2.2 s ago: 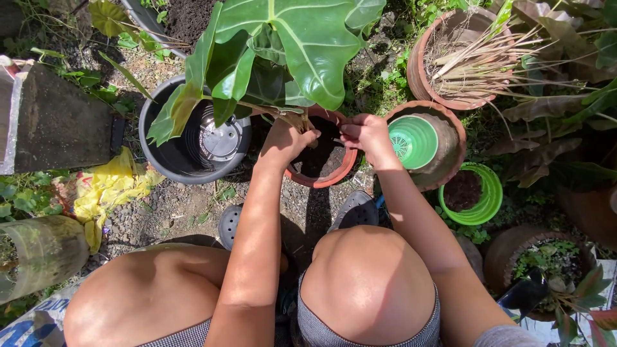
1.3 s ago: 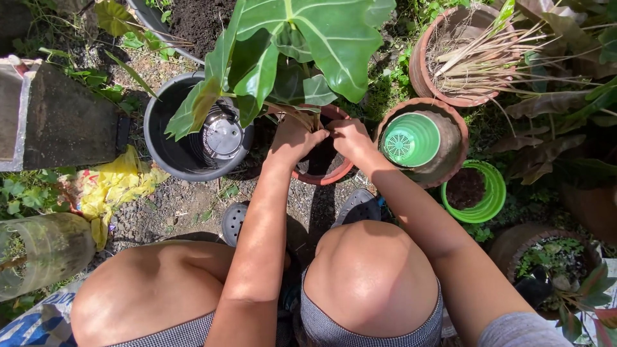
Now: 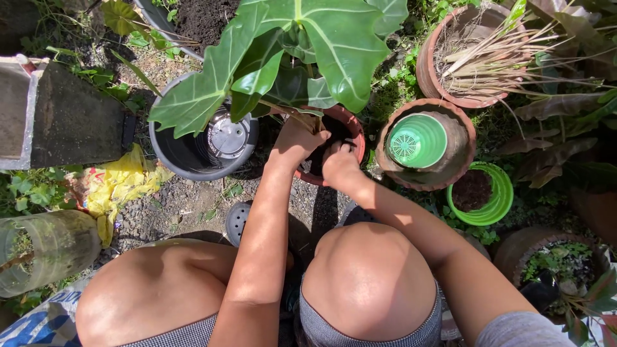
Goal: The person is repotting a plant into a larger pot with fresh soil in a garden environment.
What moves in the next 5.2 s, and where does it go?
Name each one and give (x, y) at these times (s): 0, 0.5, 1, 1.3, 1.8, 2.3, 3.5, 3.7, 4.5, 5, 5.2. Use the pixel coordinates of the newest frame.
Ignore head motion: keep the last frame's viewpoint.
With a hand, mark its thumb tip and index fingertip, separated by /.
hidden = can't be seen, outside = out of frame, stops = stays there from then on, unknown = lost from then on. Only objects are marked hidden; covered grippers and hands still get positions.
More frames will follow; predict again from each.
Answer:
large-leafed alocasia plant: (287, 66) (295, 63) (291, 66) (291, 68) (299, 75) (311, 93) (254, 89) (240, 93) (213, 87) (194, 60) (194, 60)
small green plastic pot: (416, 141) (416, 141) (416, 141) (416, 141) (416, 141) (415, 140) outside outside outside outside outside
left hand: (328, 136)/(319, 127) (332, 137)/(323, 124) (331, 137)/(323, 129) (330, 141)/(322, 129) (331, 141)/(324, 133) (332, 139)/(317, 137) (312, 136)/(308, 139) (308, 134)/(305, 139) (289, 122)/(289, 130) (307, 14)/(289, 5) (258, 13)/(220, 12)
right hand: (330, 164)/(329, 151) (304, 174)/(308, 174) (340, 139)/(334, 137) (327, 151)/(318, 143) (314, 166)/(315, 164) (428, 151)/(449, 145) outside outside outside outside outside

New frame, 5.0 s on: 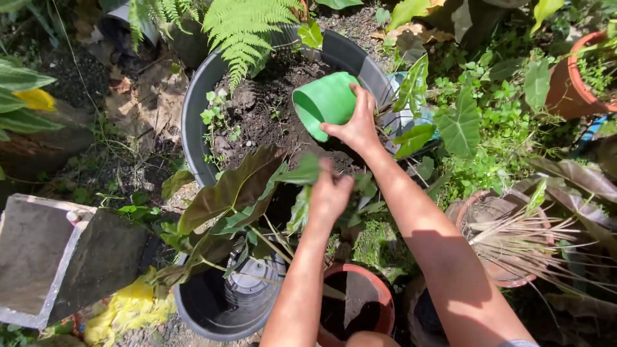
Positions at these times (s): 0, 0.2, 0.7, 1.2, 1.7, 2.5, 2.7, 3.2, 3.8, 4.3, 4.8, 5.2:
large-leafed alocasia plant: (236, 217) (236, 217) (236, 217) (236, 217) (236, 217) (236, 217) (236, 217) (236, 217) (236, 217) (229, 214) (295, 225) (301, 265)
small green plastic pot: (325, 104) (319, 95) (304, 100) (302, 148) (299, 155) (304, 155) (323, 144) outside outside outside outside outside
left hand: (345, 180)/(326, 164) (295, 163)/(258, 157) (292, 174)/(268, 171) (293, 180)/(274, 178) (289, 184)/(291, 185) (292, 145)/(286, 125) (311, 177)/(318, 155) (378, 315)/(380, 311) (342, 303)/(328, 284) (337, 271)/(324, 260) (366, 296)/(360, 290) (385, 306)/(372, 274)
right hand: (322, 130)/(352, 83) (319, 134)/(334, 80) (321, 136)/(287, 101) (320, 180)/(304, 129) (313, 189)/(305, 142) (318, 150)/(316, 135) (345, 140)/(332, 136) (486, 288)/(449, 244) outside/(455, 324) outside/(460, 321) outside/(500, 330) outside/(480, 319)

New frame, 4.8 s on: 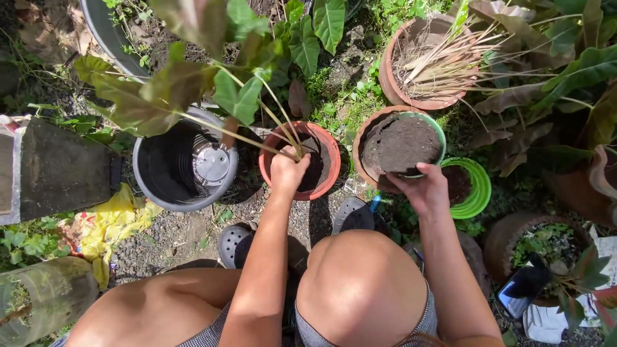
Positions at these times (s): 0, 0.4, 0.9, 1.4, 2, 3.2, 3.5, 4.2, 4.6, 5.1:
large-leafed alocasia plant: (212, 87) (222, 115) (232, 114) (224, 115) (228, 108) (226, 130) (264, 155) (279, 108) (253, 108) (261, 119)
small green plastic pot: (409, 145) (375, 150) (365, 153) (404, 146) (361, 149) stops
left hand: (307, 155)/(302, 152) (317, 149)/(305, 130) (305, 153)/(301, 149) (303, 152)/(302, 150) (305, 152)/(306, 151) (318, 167)/(312, 162) (328, 181)/(330, 174) (299, 208)/(301, 202) (283, 220)/(285, 214) (268, 224)/(270, 218)
right hand: (420, 166)/(419, 147) (392, 164)/(396, 137) (382, 161)/(392, 134) (412, 162)/(409, 146) (365, 129)/(382, 108) (273, 125)/(261, 118) (318, 131)/(302, 117) (311, 109)/(305, 110) (305, 146)/(302, 129) (295, 147)/(289, 131)

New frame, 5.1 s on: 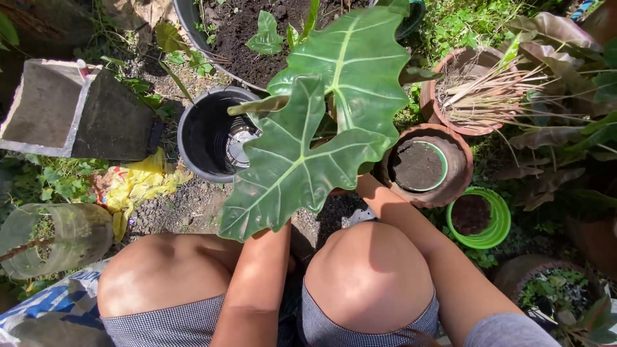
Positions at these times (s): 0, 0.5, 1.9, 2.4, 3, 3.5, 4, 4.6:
large-leafed alocasia plant: (318, 120) (322, 114) (348, 104) (333, 94) (299, 107) (297, 105) (302, 115) (305, 112)
small green plastic pot: (420, 166) (420, 166) (420, 166) (420, 166) (420, 166) (424, 172) (383, 166) (385, 163)
left hand: (298, 221)/(299, 215) (319, 200)/(318, 195) (313, 151)/(316, 137) (350, 154)/(341, 143) (345, 154)/(341, 153) (338, 157)/(335, 157) (330, 159)/(330, 155) (335, 157)/(333, 153)
right hand: (340, 153)/(338, 137) (351, 149)/(348, 132) (364, 117)/(351, 114) (342, 115)/(345, 101) (407, 157)/(417, 137) (439, 180)/(442, 168) (397, 152)/(393, 134) (369, 153)/(411, 123)

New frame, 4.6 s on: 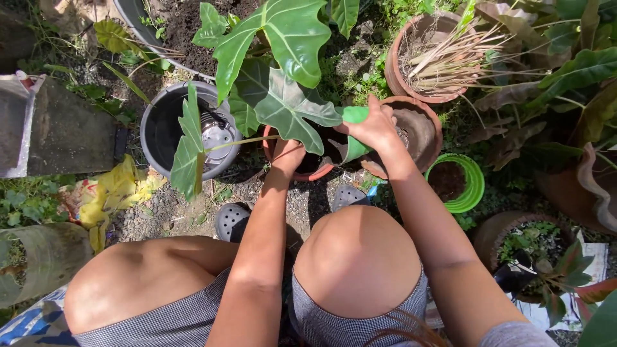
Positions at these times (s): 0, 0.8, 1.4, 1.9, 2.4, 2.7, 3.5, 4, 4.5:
large-leafed alocasia plant: (270, 96) (273, 91) (275, 89) (286, 74) (280, 67) (274, 74) (268, 83) stops
small green plastic pot: (349, 133) (347, 108) (349, 106) (403, 125) (390, 140) stops
right hand: (335, 127)/(374, 94) (329, 117)/(359, 81) (347, 112)/(370, 80) (421, 131)/(419, 109) (408, 153)/(412, 140) (370, 137)/(377, 117) (314, 148)/(312, 141) (305, 133)/(303, 129) (320, 156)/(327, 150)

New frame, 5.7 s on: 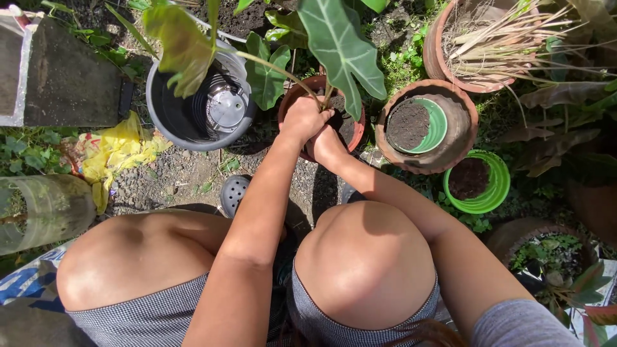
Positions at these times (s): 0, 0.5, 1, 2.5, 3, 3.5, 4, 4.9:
large-leafed alocasia plant: (308, 53) (302, 52) (306, 60) (318, 55) (317, 57) (340, 51) (341, 56) (312, 63)
right hand: (304, 138)/(303, 133) (316, 153)/(306, 148) (337, 121)/(338, 118) (340, 138)/(339, 138) (331, 142)/(333, 140) (305, 147)/(304, 144) (321, 149)/(319, 145) (315, 155)/(314, 150)

